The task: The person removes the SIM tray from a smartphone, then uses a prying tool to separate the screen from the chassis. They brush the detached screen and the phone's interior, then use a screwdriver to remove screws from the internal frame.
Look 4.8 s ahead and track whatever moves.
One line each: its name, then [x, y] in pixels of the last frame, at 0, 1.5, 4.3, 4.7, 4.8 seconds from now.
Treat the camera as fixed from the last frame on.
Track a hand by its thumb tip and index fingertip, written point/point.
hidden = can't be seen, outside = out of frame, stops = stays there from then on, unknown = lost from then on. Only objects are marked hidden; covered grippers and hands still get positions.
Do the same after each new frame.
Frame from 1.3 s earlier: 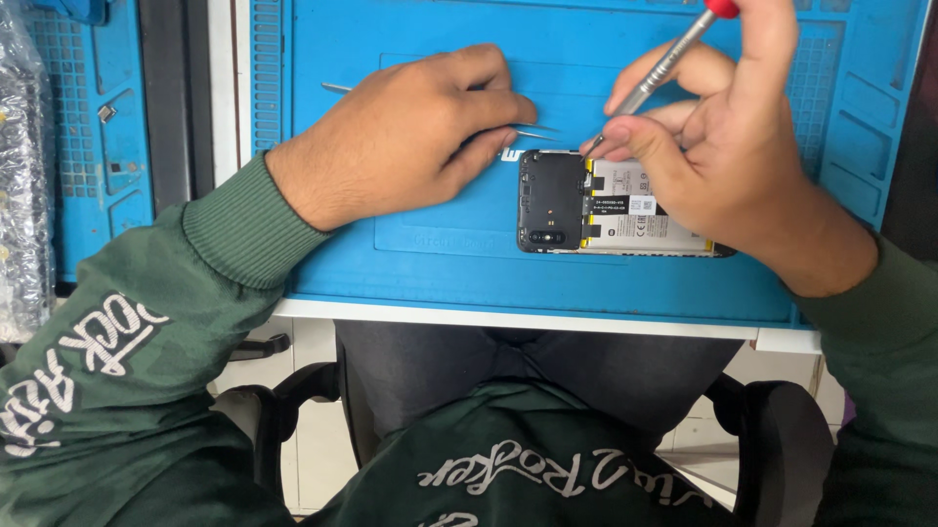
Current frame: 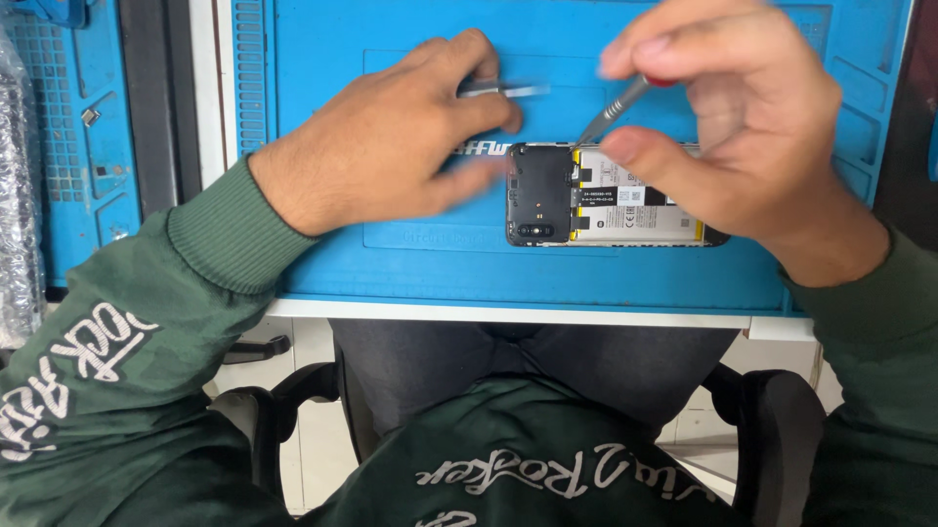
silver precision screwdriver with red cap: [621, 104] [632, 91] [625, 127] [616, 157] [614, 153]
thin metal tweezers: [462, 92] [453, 122] [438, 28] [427, 106] [424, 106]
left hand: [493, 182]/[514, 118] [500, 149]/[526, 124] [457, 55]/[464, 20] [489, 135]/[491, 106] [493, 142]/[500, 109]
right hand: [622, 126]/[658, 56] [624, 100]/[659, 33] [598, 157]/[642, 91] [618, 156]/[612, 126] [621, 166]/[625, 128]

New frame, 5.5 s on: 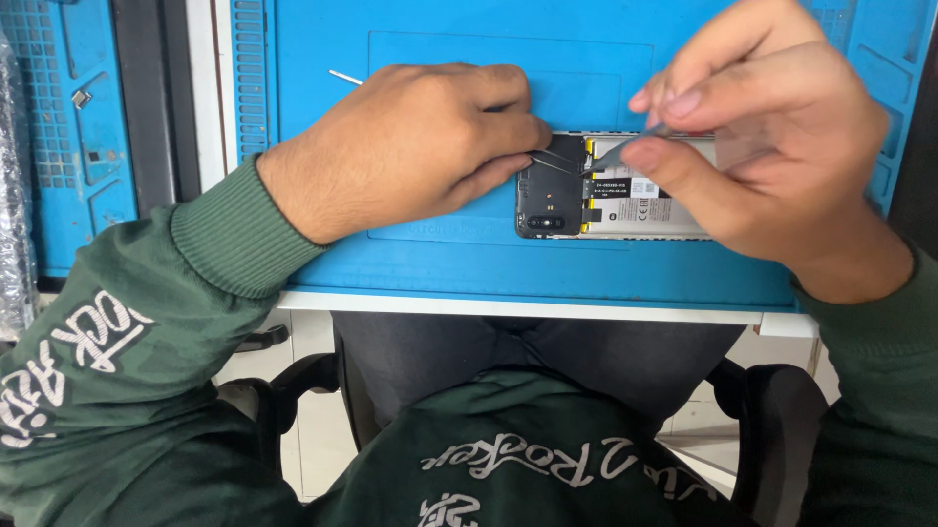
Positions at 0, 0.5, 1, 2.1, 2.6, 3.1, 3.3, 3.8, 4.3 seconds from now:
silver precision screwdriver with red cap: [639, 142] [634, 142] [649, 117] [634, 143] [638, 175] [640, 163] [643, 172] [631, 181] [630, 181]
thin metal tweezers: [457, 123] [459, 124] [463, 126] [429, 47] [458, 27] [486, 8] [450, 108] [467, 135] [472, 133]
left hand: [523, 169]/[542, 139] [525, 168]/[543, 148] [531, 172]/[546, 152] [499, 75]/[503, 60] unknown
right hand: [635, 153]/[670, 90] [631, 157]/[652, 113] [640, 125]/[677, 55] [627, 147]/[653, 87] [623, 186]/[653, 146] [640, 189]/[657, 140] [648, 178]/[648, 138] [639, 196]/[644, 155] [613, 203]/[634, 147]

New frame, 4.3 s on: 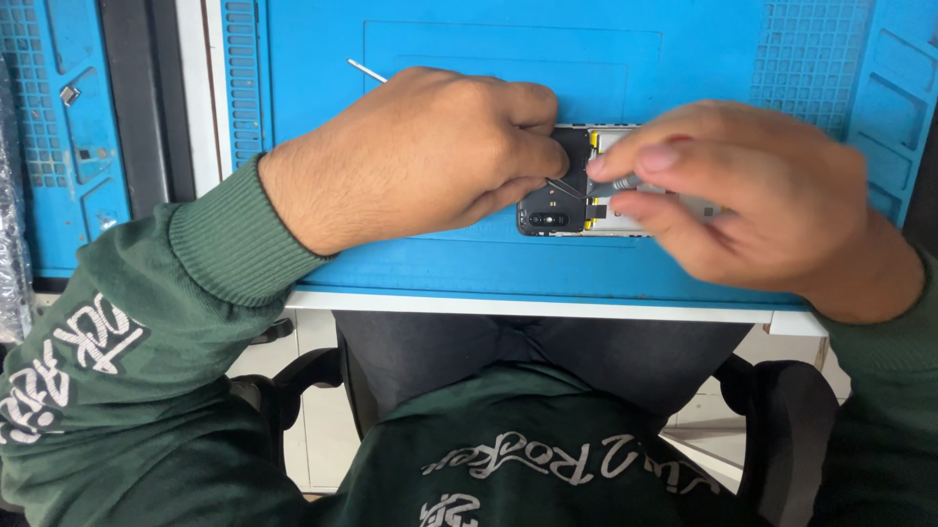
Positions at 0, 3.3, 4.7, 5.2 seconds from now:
silver precision screwdriver with red cap: [633, 181] [595, 64] [600, 73] [589, 89]
thin metal tweezers: [469, 130] [433, 3] [417, 73] [419, 67]
left hand: [538, 188]/[545, 176] [471, 33]/outside [494, 124]/[512, 103] [499, 125]/[510, 107]
right hand: [615, 202]/[637, 148] [583, 84]/[626, 19] [618, 80]/outside [587, 109]/[610, 34]

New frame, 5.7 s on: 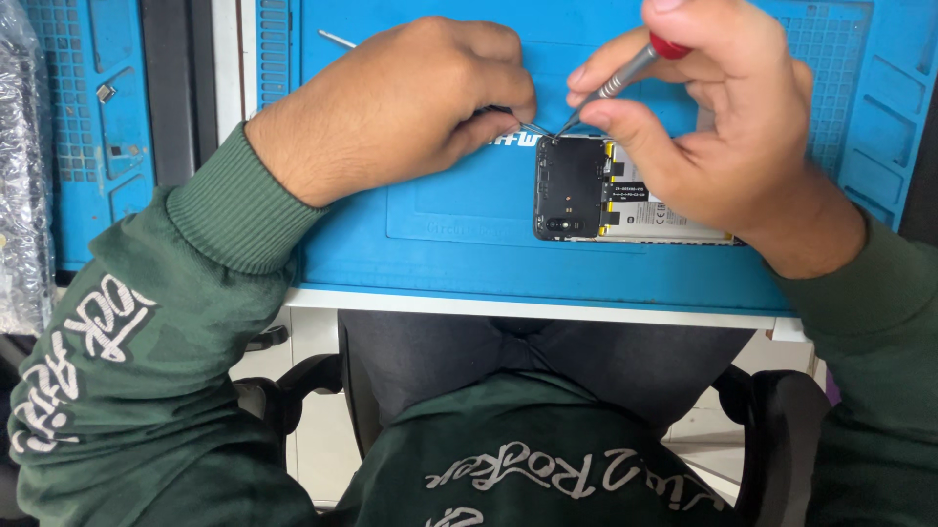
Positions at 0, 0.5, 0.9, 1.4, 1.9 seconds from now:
silver precision screwdriver with red cap: [616, 83] [620, 76] [614, 94] [667, 20] [644, 42]
right hand: [595, 96]/[644, 3] [599, 92]/[659, 19] [628, 92]/[654, 25] [691, 37]/outside [673, 52]/outside

